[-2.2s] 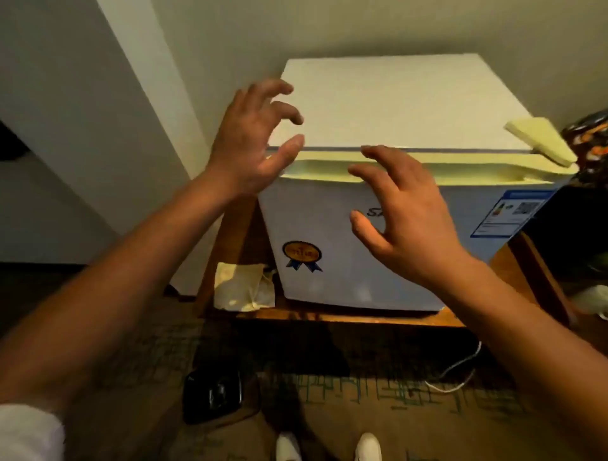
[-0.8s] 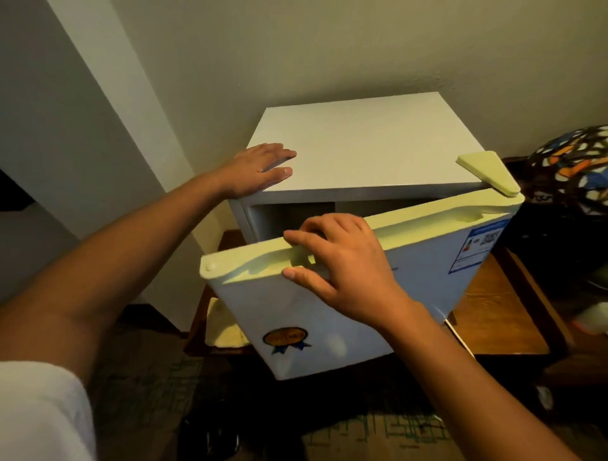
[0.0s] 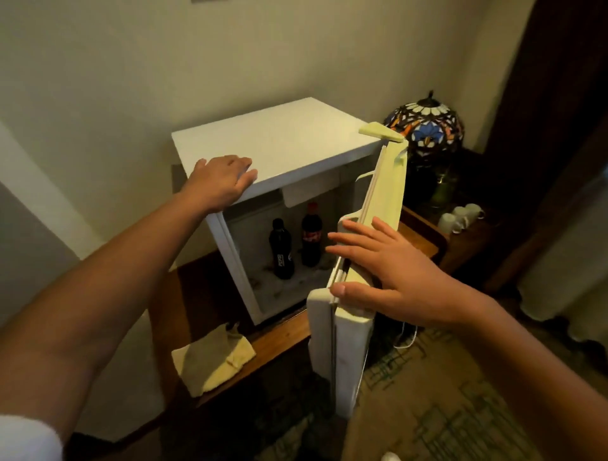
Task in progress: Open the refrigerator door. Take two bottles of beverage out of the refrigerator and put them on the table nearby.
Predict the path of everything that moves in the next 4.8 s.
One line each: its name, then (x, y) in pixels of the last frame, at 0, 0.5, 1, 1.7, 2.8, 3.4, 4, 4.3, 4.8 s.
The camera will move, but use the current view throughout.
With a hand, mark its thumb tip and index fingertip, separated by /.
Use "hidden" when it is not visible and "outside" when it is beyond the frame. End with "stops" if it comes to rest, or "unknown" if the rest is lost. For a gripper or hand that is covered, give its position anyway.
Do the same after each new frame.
white mini fridge door: (356, 276) (421, 294) (480, 275) (491, 248) (435, 242) stops
left hand: (252, 171)/(247, 159) (264, 174)/(246, 159) (263, 173)/(247, 159) (263, 174)/(247, 160) (292, 290)/(284, 277) (293, 253)/(261, 236) (287, 245)/(262, 228) (290, 242)/(269, 228) (293, 251)/(273, 242)
right hand: (332, 283)/(322, 241) (423, 304)/(441, 241) (483, 237)/(526, 200) (480, 197)/(525, 162) (362, 273)/(356, 269) (319, 255)/(337, 257) (301, 233)/(311, 218) (303, 230)/(314, 217) (311, 248)/(319, 237)

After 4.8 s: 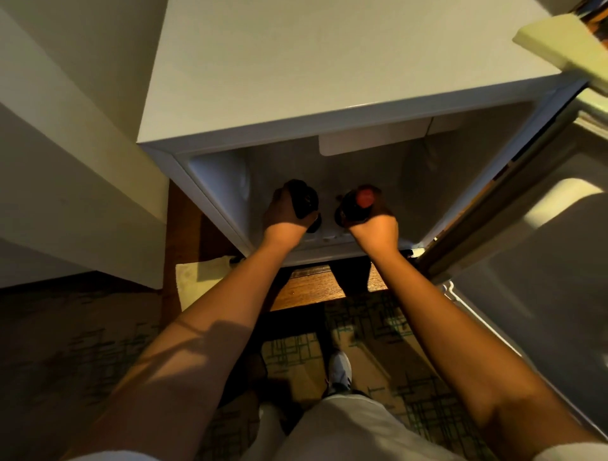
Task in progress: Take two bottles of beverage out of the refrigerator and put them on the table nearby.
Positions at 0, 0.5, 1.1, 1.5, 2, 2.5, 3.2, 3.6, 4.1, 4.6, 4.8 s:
black-capped Pepsi bottle: (303, 202) (295, 227) (170, 300) (40, 355) (53, 317) (97, 256) (134, 227) (138, 229) stops
red-capped Coca-Cola bottle: (355, 206) (367, 215) (286, 283) (181, 363) (154, 308) (161, 241) (171, 222) (169, 221) (172, 228) stops
left hand: (318, 214)/(298, 191) (304, 245)/(285, 207) (159, 314)/(120, 268) (10, 372)/outside (37, 320)/(0, 295) (94, 253)/(63, 235) (138, 227)/(118, 210) (139, 233)/(123, 211) (133, 242)/(111, 216) (86, 300)/(92, 306) (105, 344)/(106, 354)
right hand: (344, 217)/(363, 202) (347, 227)/(375, 211) (243, 313)/(273, 262) (130, 418)/(150, 343) (114, 340)/(131, 283) (142, 257)/(144, 220) (157, 237)/(158, 209) (156, 235)/(153, 205) (154, 234)/(167, 203) (140, 263)/(141, 249) (142, 313)/(141, 313)

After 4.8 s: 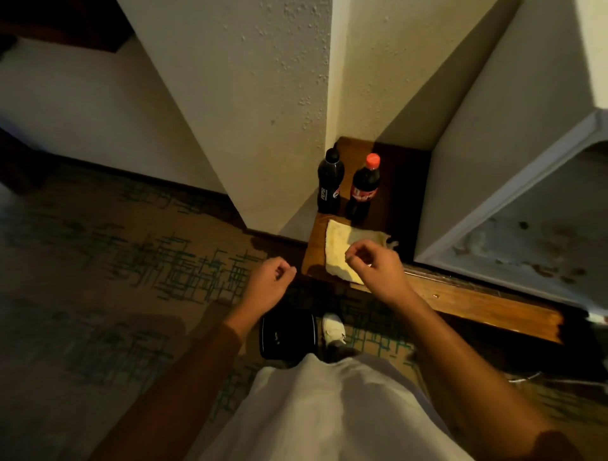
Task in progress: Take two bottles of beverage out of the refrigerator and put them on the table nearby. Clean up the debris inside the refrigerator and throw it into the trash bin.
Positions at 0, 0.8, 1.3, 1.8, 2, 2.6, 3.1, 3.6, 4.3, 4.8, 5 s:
crumpled white tissue scrap: (487, 241) (487, 241) (487, 241) hidden hidden hidden hidden hidden (480, 269) (395, 290) (357, 305)
crumpled stained tissue scrap: hidden (549, 244) (549, 244) (549, 244) (549, 244) (549, 244) (523, 251) (524, 264) (525, 286) (469, 315) (431, 318)
left hand: (294, 268)/(290, 277) (421, 306)/(412, 269) (507, 279)/(489, 252) (483, 263)/(492, 236) (476, 258)/(487, 237) (467, 245)/(464, 239) (464, 248)/(459, 242) (468, 257)/(469, 251) (482, 281)/(491, 272) (398, 297)/(402, 282) (359, 309)/(362, 294)
right hand: (348, 257)/(347, 257) (485, 347)/(489, 329) (548, 297)/(568, 290) (555, 272)/(549, 268) (551, 270)/(557, 259) (561, 272)/(555, 272) (545, 249)/(542, 250) (541, 278)/(541, 276) (551, 290)/(552, 285) (497, 310)/(484, 302) (444, 326)/(440, 310)

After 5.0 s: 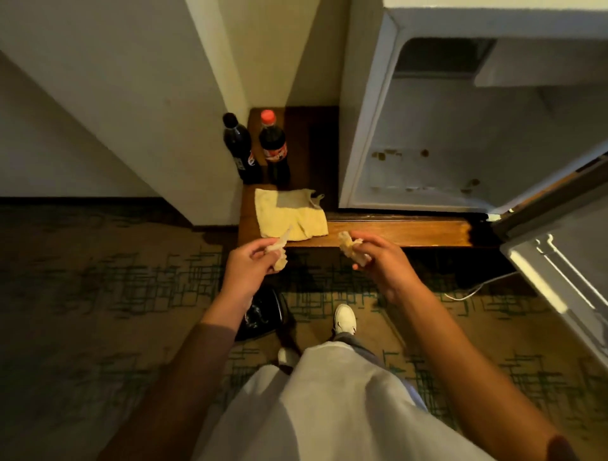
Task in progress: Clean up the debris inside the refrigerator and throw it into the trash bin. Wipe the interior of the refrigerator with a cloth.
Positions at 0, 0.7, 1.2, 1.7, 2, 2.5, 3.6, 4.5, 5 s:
crumpled white tissue scrap: (278, 250) (195, 294) (189, 321) (207, 330) (227, 325) (240, 318) hidden hidden hidden
crumpled stained tissue scrap: (351, 247) (250, 255) (241, 275) (245, 302) (253, 308) (258, 310) hidden hidden hidden
left hand: (278, 252)/(278, 238) (201, 306)/(193, 283) (202, 322)/(195, 319) (208, 329)/(215, 332) (228, 328)/(230, 326) (242, 325)/(238, 320) (202, 284)/(193, 279) (258, 225)/(251, 208) (259, 225)/(253, 208)
right hand: (355, 246)/(349, 234) (246, 266)/(239, 253) (233, 284)/(236, 274) (242, 308)/(241, 303) (251, 312)/(251, 308) (257, 312)/(254, 307) (234, 276)/(228, 256) (286, 233)/(289, 210) (301, 219)/(295, 208)

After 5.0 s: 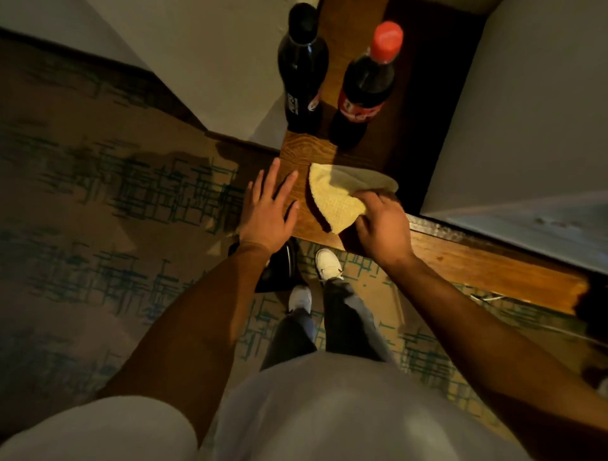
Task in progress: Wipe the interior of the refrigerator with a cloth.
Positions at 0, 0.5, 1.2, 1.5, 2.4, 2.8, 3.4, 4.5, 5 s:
yellow cloth: (347, 193) (415, 223) (550, 263) (537, 192) (607, 240) (523, 225) (574, 246) (493, 205) (552, 231)
left hand: (296, 204)/(293, 174) (358, 228)/(361, 197) (407, 233)/(386, 190) (406, 232)/(384, 192) stops
right hand: (361, 219)/(356, 197) (426, 259)/(445, 242) (591, 303)/outside (560, 238)/(548, 245) (587, 260)/outside (523, 243)/(513, 252) (578, 257)/(557, 268) (479, 224)/(485, 202) (541, 248)/(534, 259)

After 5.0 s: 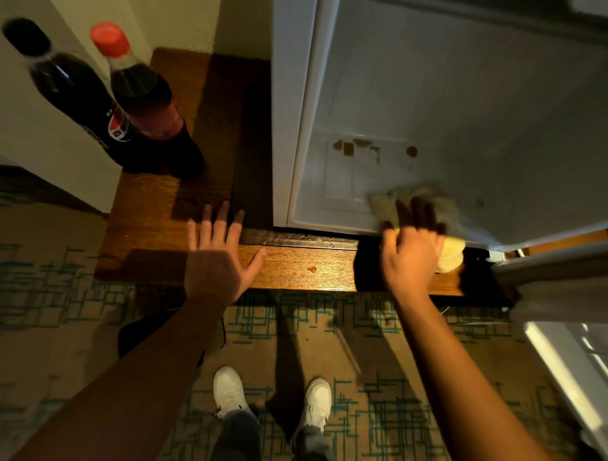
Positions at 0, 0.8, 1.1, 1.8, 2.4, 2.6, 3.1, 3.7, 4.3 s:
yellow cloth: (418, 221) (432, 201) (426, 222) (471, 224) (427, 187) (425, 183) (419, 210) (409, 191) (386, 176)
right hand: (395, 230)/(400, 245) (403, 193)/(419, 175) (400, 229)/(408, 232) (447, 229)/(458, 219) (402, 182)/(413, 158) (402, 180)/(411, 157) (393, 215)/(402, 189) (379, 192)/(386, 171) (355, 176)/(366, 157)

